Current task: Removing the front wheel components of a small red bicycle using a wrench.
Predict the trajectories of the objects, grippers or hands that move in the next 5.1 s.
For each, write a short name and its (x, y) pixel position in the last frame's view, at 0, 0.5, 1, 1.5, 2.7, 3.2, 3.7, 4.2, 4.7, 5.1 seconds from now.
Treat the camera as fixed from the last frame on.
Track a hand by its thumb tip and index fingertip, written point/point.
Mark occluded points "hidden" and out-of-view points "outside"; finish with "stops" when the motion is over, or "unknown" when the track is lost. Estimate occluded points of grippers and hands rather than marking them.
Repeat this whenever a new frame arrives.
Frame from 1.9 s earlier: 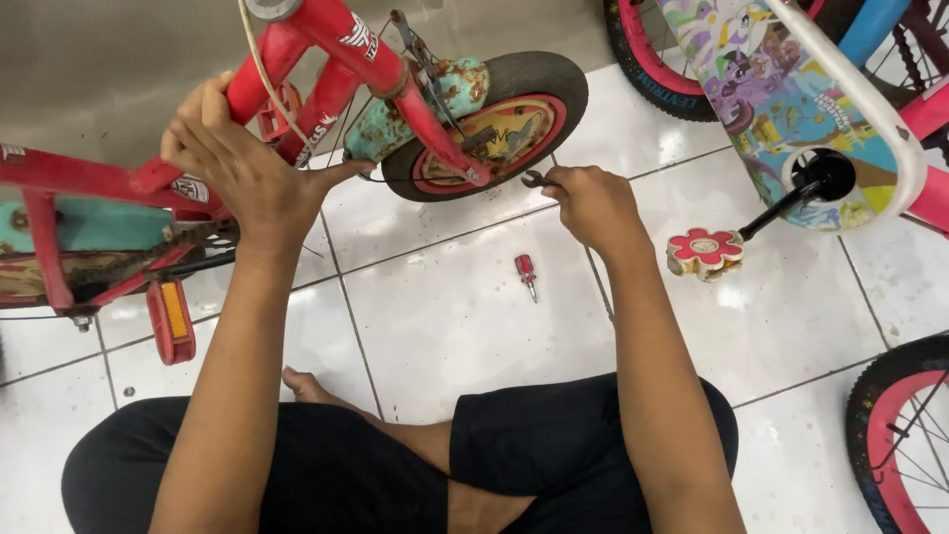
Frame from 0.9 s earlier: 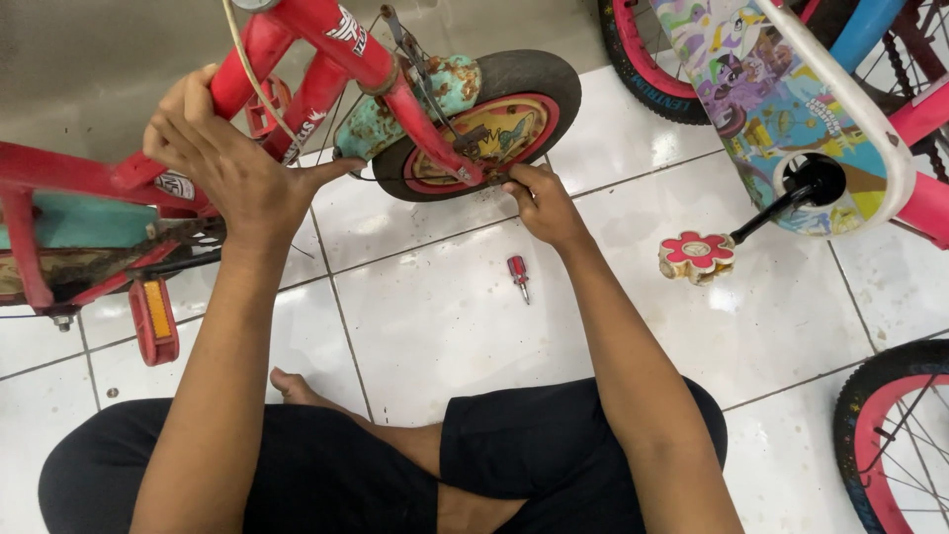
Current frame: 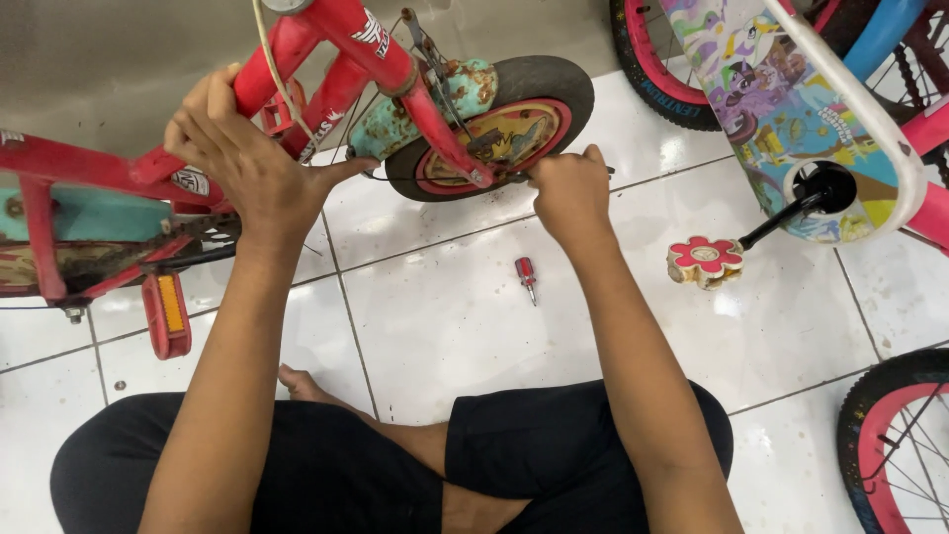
dark metal open-end wrench: (558, 174) (536, 192) (541, 176) (563, 166) (537, 180) (551, 166) (534, 189) (525, 188) (549, 176) (556, 181)
right hand: (551, 185)/(541, 193) (520, 197)/(514, 201) (537, 189)/(524, 186) (555, 177)/(541, 180) (539, 199)/(517, 189) (539, 179)/(527, 181) (525, 200)/(514, 191) (527, 196)/(513, 193) (529, 180)/(523, 174) (549, 194)/(536, 186)

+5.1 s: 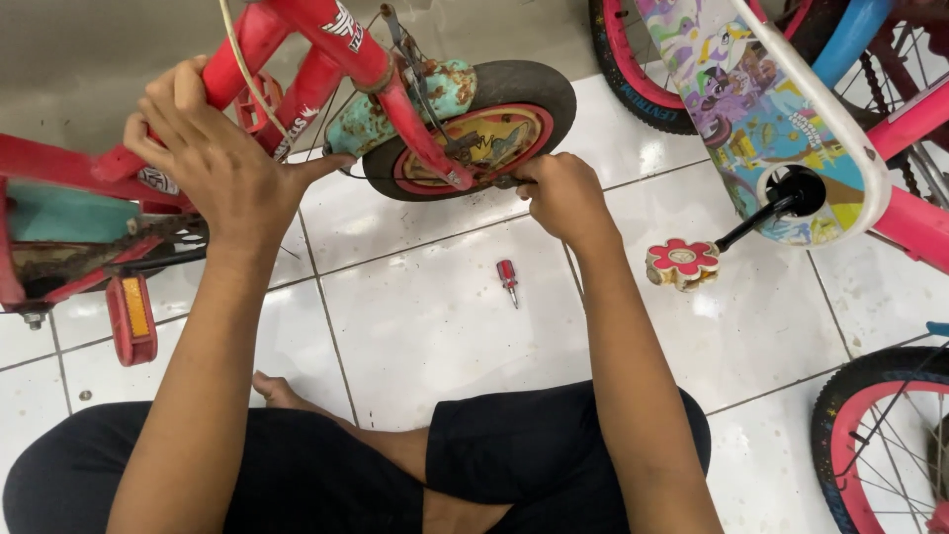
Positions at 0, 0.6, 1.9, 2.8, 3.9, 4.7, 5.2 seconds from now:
dark metal open-end wrench: (540, 182) (522, 195) (538, 176) (515, 192) (525, 165) (524, 191) (517, 188)
right hand: (532, 195)/(520, 187) (512, 203)/(504, 202) (525, 184)/(516, 182) (496, 204)/(496, 201) (500, 174)/(506, 180) (505, 201)/(515, 198) (499, 196)/(500, 194)

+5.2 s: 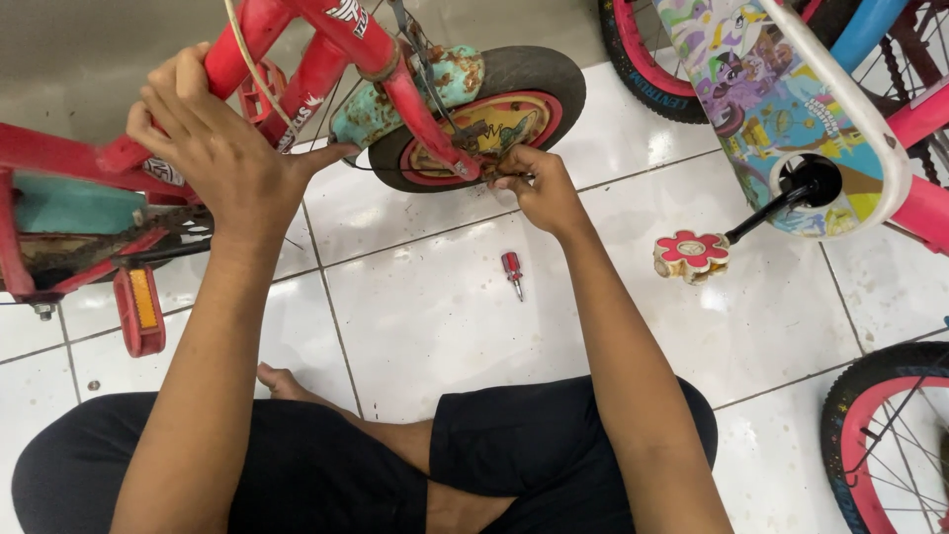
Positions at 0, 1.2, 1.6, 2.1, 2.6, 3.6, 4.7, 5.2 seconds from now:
dark metal open-end wrench: (522, 177) (524, 172) (530, 167) (507, 154) (556, 164) (518, 191) (526, 182) (544, 160)
right hand: (503, 185)/(505, 182) (520, 185)/(505, 184) (525, 178)/(513, 179) (494, 170)/(502, 182) (543, 180)/(541, 171) (497, 196)/(494, 186) (502, 187)/(498, 179) (522, 166)/(520, 161)

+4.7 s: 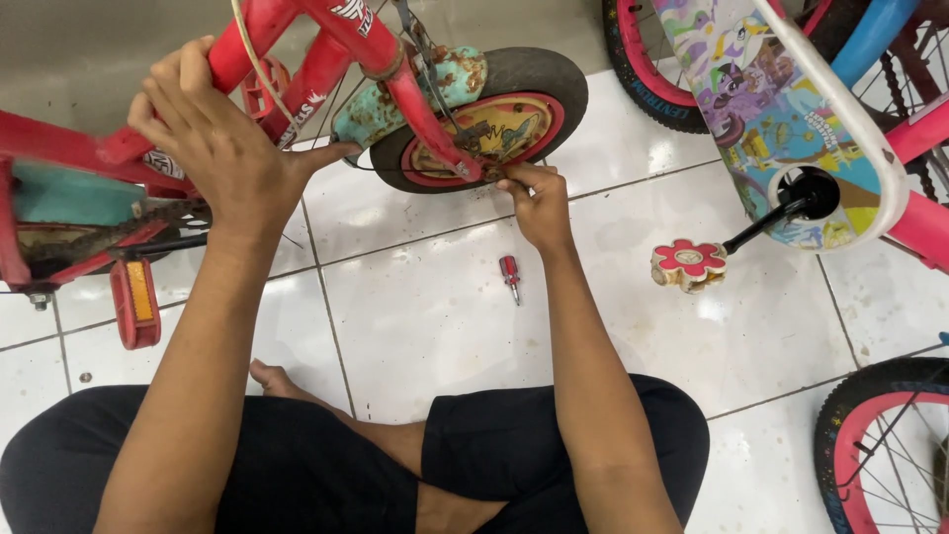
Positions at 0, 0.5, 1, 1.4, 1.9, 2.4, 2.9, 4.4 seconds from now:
dark metal open-end wrench: (523, 182) (542, 160) (536, 152) (528, 198) (508, 194) (514, 188) (533, 177) (505, 168)
right hand: (500, 187)/(496, 178) (520, 167)/(518, 161) (519, 158)/(528, 175) (513, 201)/(512, 200) (494, 192)/(488, 194) (490, 187)/(487, 191) (518, 185)/(507, 173) (494, 176)/(507, 190)

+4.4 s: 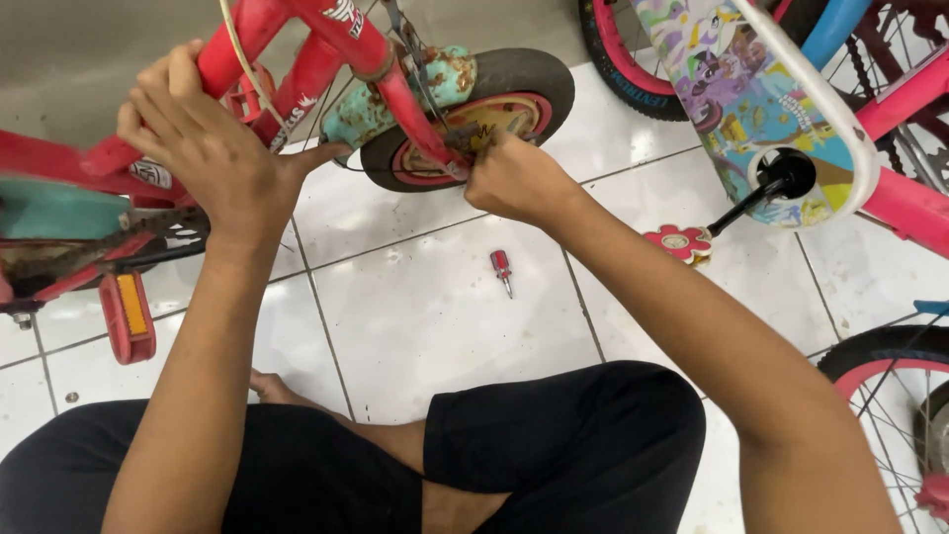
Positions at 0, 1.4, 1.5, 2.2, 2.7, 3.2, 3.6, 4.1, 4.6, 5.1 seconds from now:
dark metal open-end wrench: (498, 160) (504, 189) (500, 190) (505, 183) (509, 179) (518, 176) (530, 158) (499, 152) (524, 179) (512, 182)
right hand: (488, 169)/(501, 182) (486, 188)/(486, 182) (480, 190)/(481, 184) (483, 185)/(484, 172) (487, 182)/(486, 171) (492, 177)/(492, 172) (511, 168)/(500, 161) (490, 164)/(499, 174) (511, 187)/(503, 172) (490, 183)/(489, 177)

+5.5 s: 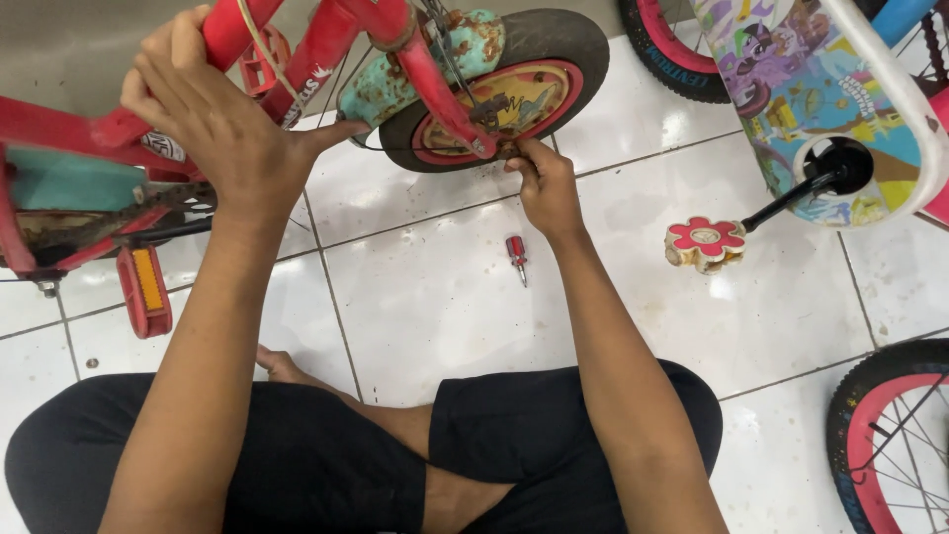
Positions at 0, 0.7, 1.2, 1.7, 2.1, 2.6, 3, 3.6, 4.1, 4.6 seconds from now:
dark metal open-end wrench: (531, 163) (554, 152) (554, 162) (547, 171) (582, 170) (583, 190) (547, 207) (523, 171) (529, 163) (552, 145)
left hand: (398, 107)/(217, 19) (393, 114)/(218, 20) (390, 104)/(223, 23) (386, 103)/(221, 24) (382, 98)/(216, 16) (389, 106)/(204, 12) (384, 106)/(203, 13) (381, 99)/(200, 11) (386, 104)/(208, 15) (376, 102)/(206, 16)
right hand: (520, 166)/(507, 151) (531, 156)/(542, 152) (533, 163)/(537, 168) (547, 193)/(546, 186) (574, 181)/(567, 175) (585, 168)/(554, 167) (546, 193)/(532, 196) (517, 172)/(504, 171) (522, 162)/(508, 160) (534, 155)/(526, 141)

